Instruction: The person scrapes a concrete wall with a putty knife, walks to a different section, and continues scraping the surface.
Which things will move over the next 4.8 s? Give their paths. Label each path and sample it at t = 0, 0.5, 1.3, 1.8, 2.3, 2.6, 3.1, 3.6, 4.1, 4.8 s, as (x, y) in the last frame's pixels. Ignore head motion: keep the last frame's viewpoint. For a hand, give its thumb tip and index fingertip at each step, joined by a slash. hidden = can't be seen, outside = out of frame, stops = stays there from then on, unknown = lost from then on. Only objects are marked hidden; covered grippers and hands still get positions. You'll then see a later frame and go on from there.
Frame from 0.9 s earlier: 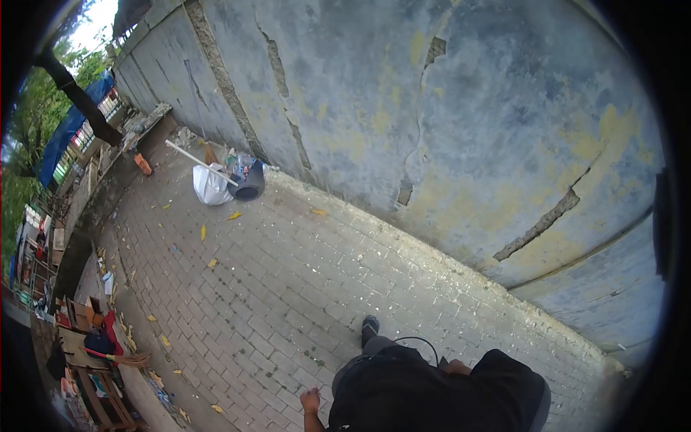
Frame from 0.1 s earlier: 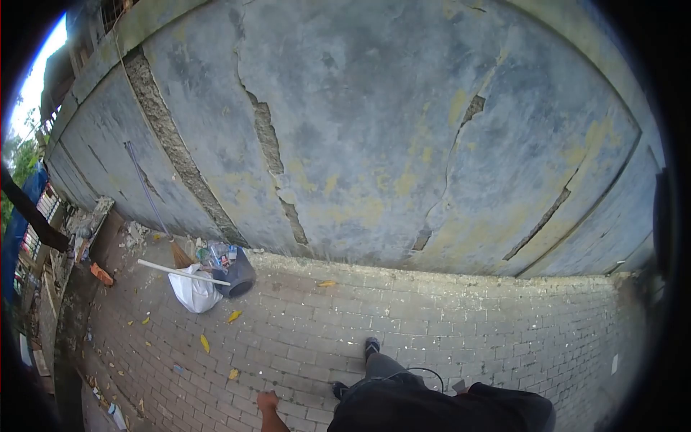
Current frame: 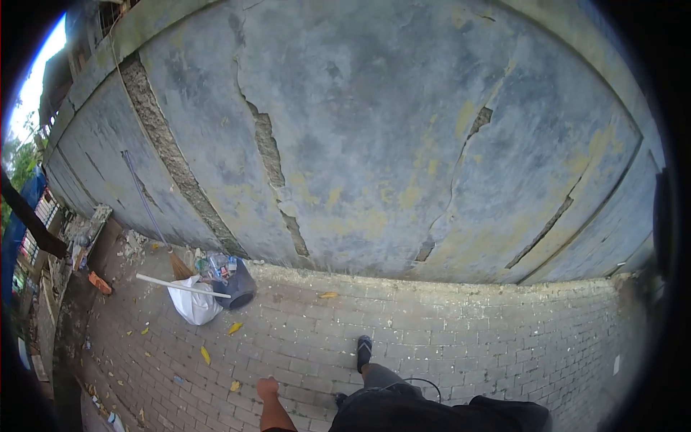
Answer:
metal putty knife: (452, 381) (382, 286) (379, 238) (377, 236) (371, 237) (362, 234) (352, 241) stops
left hand: (276, 375)/(271, 380) (331, 258)/(323, 252) (342, 217)/(334, 204) (341, 215)/(335, 203) (341, 214)/(335, 203) (331, 204)/(327, 193) (329, 198)/(325, 187) (329, 198)/(325, 187) (328, 197)/(324, 187) (322, 196)/(321, 187)
right hand: (456, 395)/(460, 397) (384, 293)/(388, 294) (377, 242)/(374, 242) (375, 241)/(372, 242) (367, 241)/(365, 241) (361, 239)/(360, 239) (350, 242)/(350, 242) (344, 243)/(344, 243) stops

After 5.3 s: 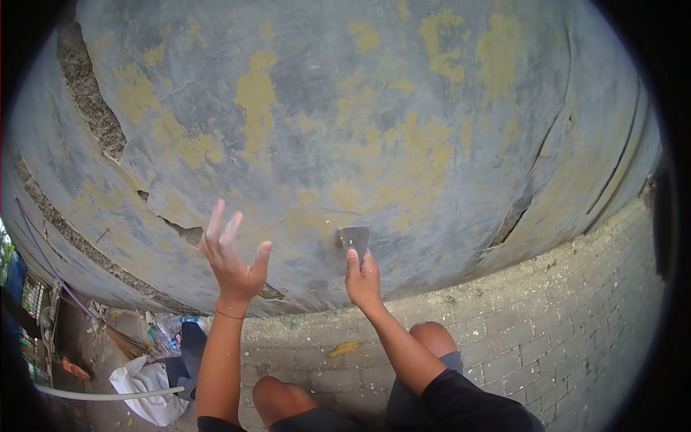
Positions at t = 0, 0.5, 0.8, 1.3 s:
left hand: (269, 243)/(240, 217) (326, 343)/(317, 332) (345, 357)/(336, 343) (339, 357)/(331, 345)

